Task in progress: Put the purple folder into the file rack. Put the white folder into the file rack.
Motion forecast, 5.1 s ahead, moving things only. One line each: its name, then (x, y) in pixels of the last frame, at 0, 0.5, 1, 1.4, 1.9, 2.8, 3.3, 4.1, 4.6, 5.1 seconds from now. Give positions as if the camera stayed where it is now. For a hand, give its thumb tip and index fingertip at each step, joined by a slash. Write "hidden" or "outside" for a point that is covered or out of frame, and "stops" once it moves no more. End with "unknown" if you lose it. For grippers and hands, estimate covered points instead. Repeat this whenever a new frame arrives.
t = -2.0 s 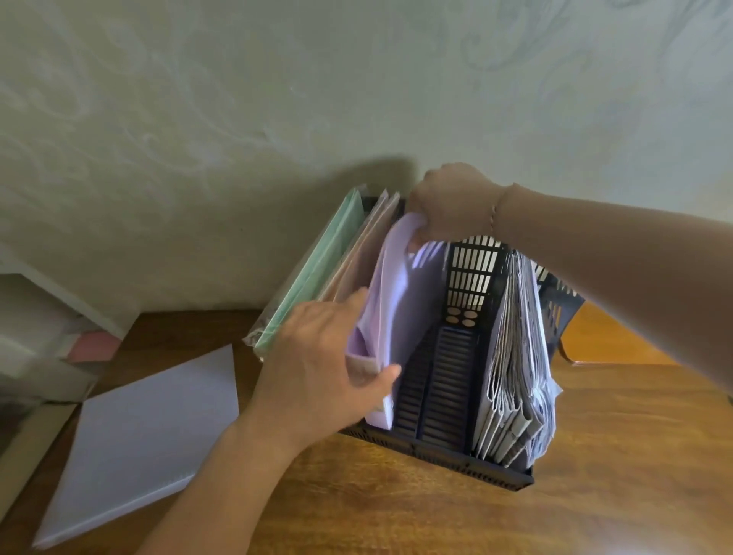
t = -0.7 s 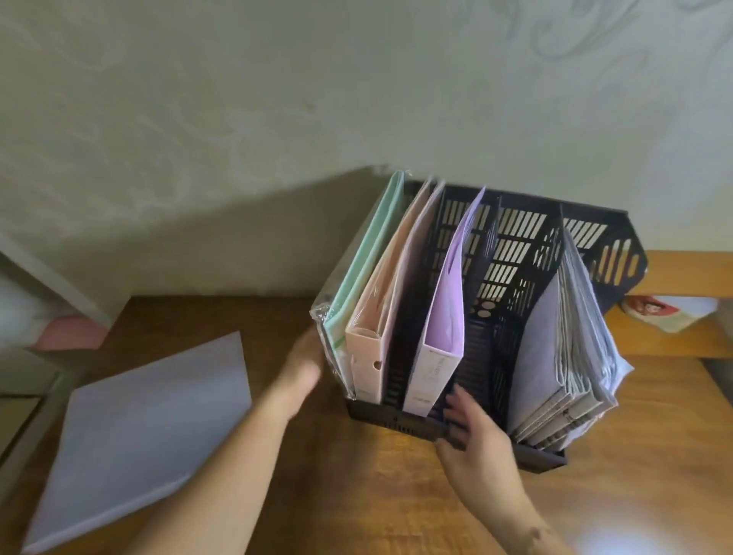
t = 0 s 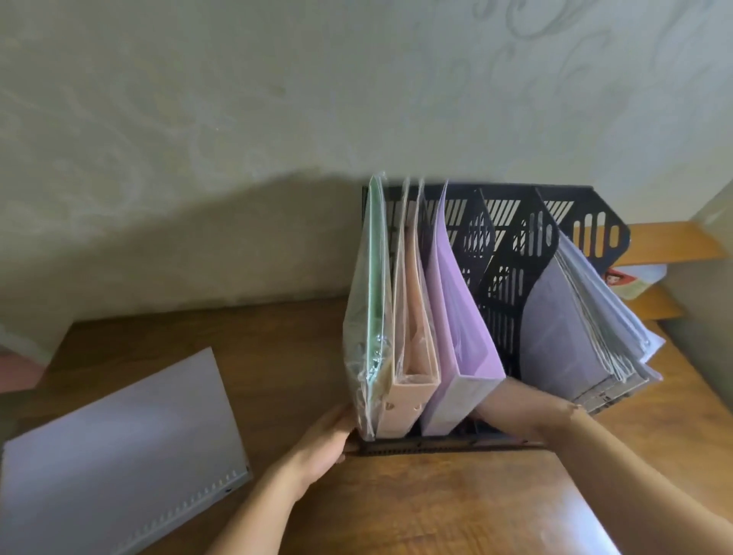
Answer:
translucent white ring binder: (120, 463) (120, 463) (120, 463) (120, 463) (117, 466) (93, 478) hidden hidden hidden hidden
black plastic file rack: (487, 315) (490, 316) (475, 301) (475, 307) (505, 343) stops
left hand: (356, 401)/(366, 400) (391, 473)/(378, 424) (380, 444)/(366, 431) (382, 442)/(359, 458) (108, 539)/(39, 524) (123, 541)/(165, 529) unknown

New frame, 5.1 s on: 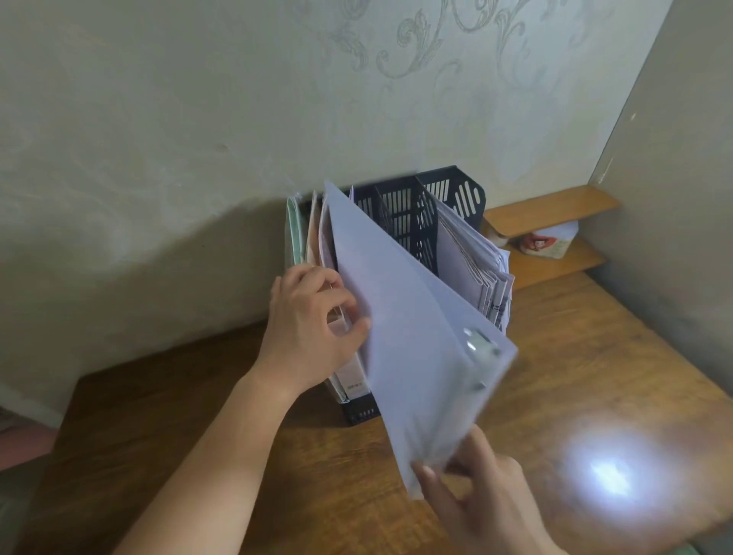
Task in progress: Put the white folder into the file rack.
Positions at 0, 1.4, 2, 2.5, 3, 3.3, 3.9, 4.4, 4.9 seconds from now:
translucent white ring binder: hidden (353, 280) (353, 270) (354, 281) (355, 280) (351, 279) (348, 285) (330, 275) (351, 275)

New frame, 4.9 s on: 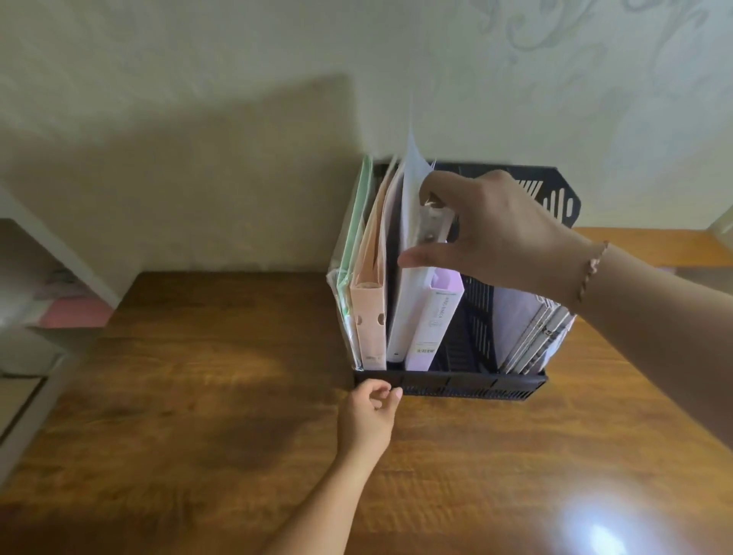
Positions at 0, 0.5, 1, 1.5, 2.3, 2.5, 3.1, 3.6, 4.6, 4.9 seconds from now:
translucent white ring binder: (412, 252) (414, 262) (411, 247) (404, 240) (445, 182) (482, 165) (512, 205) (511, 204) (463, 201) (446, 211)
green folder in plastic wrap: (347, 263) (347, 263) (347, 263) (347, 263) (347, 263) (347, 263) (355, 282) (358, 287) (376, 202) (367, 217)
peach folder: (370, 275) (370, 275) (370, 275) (370, 275) (370, 275) (370, 275) (382, 294) (390, 299) (396, 285) (393, 284)
left hand: (399, 387)/(393, 385) (406, 383)/(396, 387) (392, 360)/(400, 381) (393, 360)/(397, 378) (358, 201)/(383, 186) (352, 198)/(401, 212) (347, 258)/(373, 240) (349, 191)/(367, 197) (406, 327)/(406, 295) (403, 321)/(397, 272)
right hand: (400, 259)/(434, 211) (398, 260)/(435, 222) (398, 242)/(435, 209) (380, 244)/(428, 209) (471, 163)/(506, 219) (523, 160)/(584, 225) (571, 200)/(623, 255) (557, 226)/(585, 286) (486, 216)/(510, 260) (454, 235)/(486, 245)

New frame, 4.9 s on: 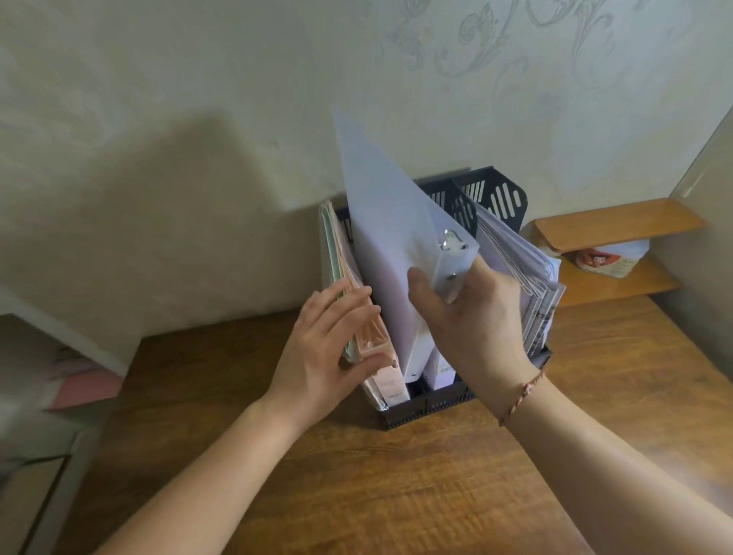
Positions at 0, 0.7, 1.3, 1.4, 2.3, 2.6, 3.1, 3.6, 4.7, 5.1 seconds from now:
translucent white ring binder: (401, 252) (395, 264) (403, 263) (405, 267) (386, 288) (386, 294) (403, 307) (405, 312) (391, 299) (382, 297)
green folder in plastic wrap: (332, 269) (334, 231) stops
peach folder: (366, 326) (354, 291) stops
left hand: (388, 352)/(374, 306) (421, 345)/(393, 305) (433, 334)/(386, 261) (436, 302)/(381, 222) (418, 279)/(394, 244) (423, 288)/(399, 250) (435, 315)/(400, 291) (439, 316)/(400, 324) (395, 413)/(370, 407) (376, 385)/(362, 380)
right hand: (413, 270)/(441, 277) (395, 301)/(412, 251) (394, 279)/(410, 239) (392, 275)/(398, 231) (419, 407)/(417, 393) (420, 396)/(425, 381) (393, 396)/(412, 363) (400, 400)/(410, 360) (392, 336)/(371, 280) (388, 315)/(368, 291)

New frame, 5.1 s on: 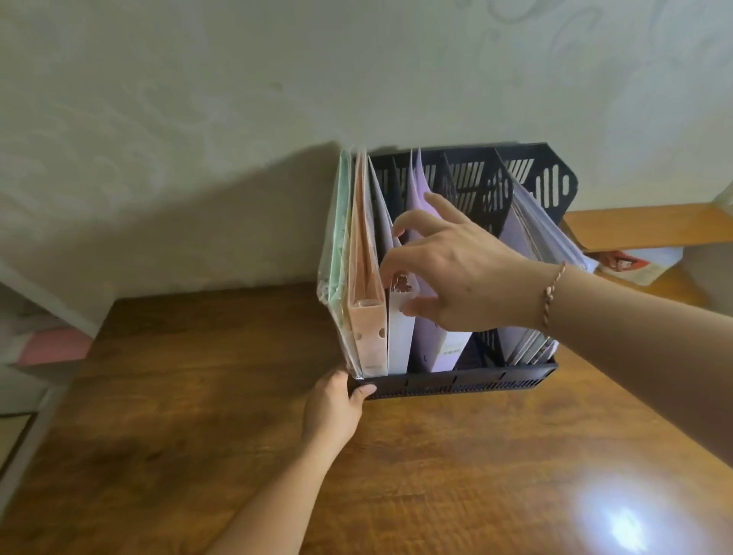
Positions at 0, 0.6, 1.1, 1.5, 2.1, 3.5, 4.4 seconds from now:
translucent white ring binder: (395, 286) (393, 281) (392, 276) (392, 275) (389, 278) (383, 276) (389, 276)
left hand: (371, 379)/(355, 372) (365, 371)/(348, 363) (328, 300)/(312, 227) (405, 292)/(395, 271) (399, 306)/(396, 282) (376, 302)/(379, 270) (391, 306)/(386, 270)
right hand: (400, 308)/(378, 277) (392, 298)/(370, 247) (398, 297)/(377, 244) (391, 396)/(406, 355) (374, 363)/(389, 363) (383, 366)/(394, 356) (391, 390)/(405, 360)

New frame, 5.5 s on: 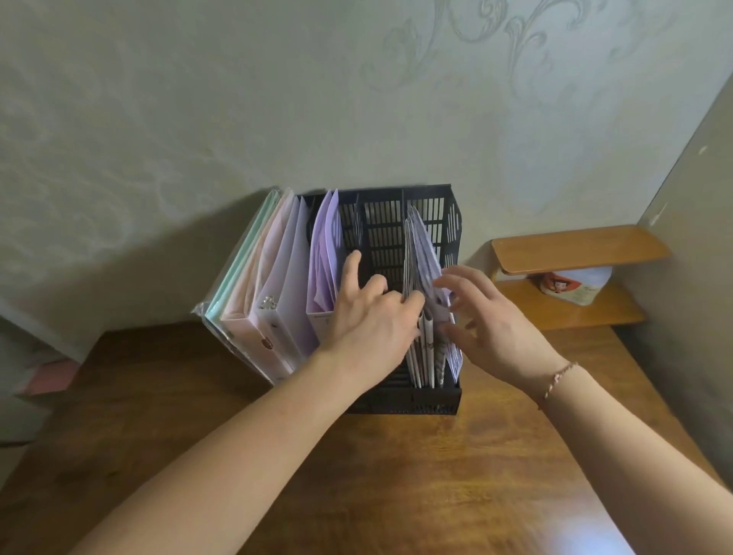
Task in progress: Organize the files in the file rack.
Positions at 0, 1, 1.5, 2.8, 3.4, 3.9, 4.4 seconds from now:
stack of folded newspapers: (429, 298) (451, 288) (439, 285) (431, 294) (429, 290) (426, 292) (428, 297)
left hand: (414, 326)/(404, 299) (418, 334)/(420, 295) (423, 346)/(423, 293) (431, 328)/(424, 307) (436, 331)/(427, 302) (431, 331)/(420, 299) (391, 379)/(386, 364)
right hand: (440, 322)/(432, 281) (425, 351)/(448, 343) (428, 372)/(436, 364) (430, 389)/(431, 392) (446, 362)/(443, 345) (433, 408)/(437, 387) (458, 410)/(455, 381)

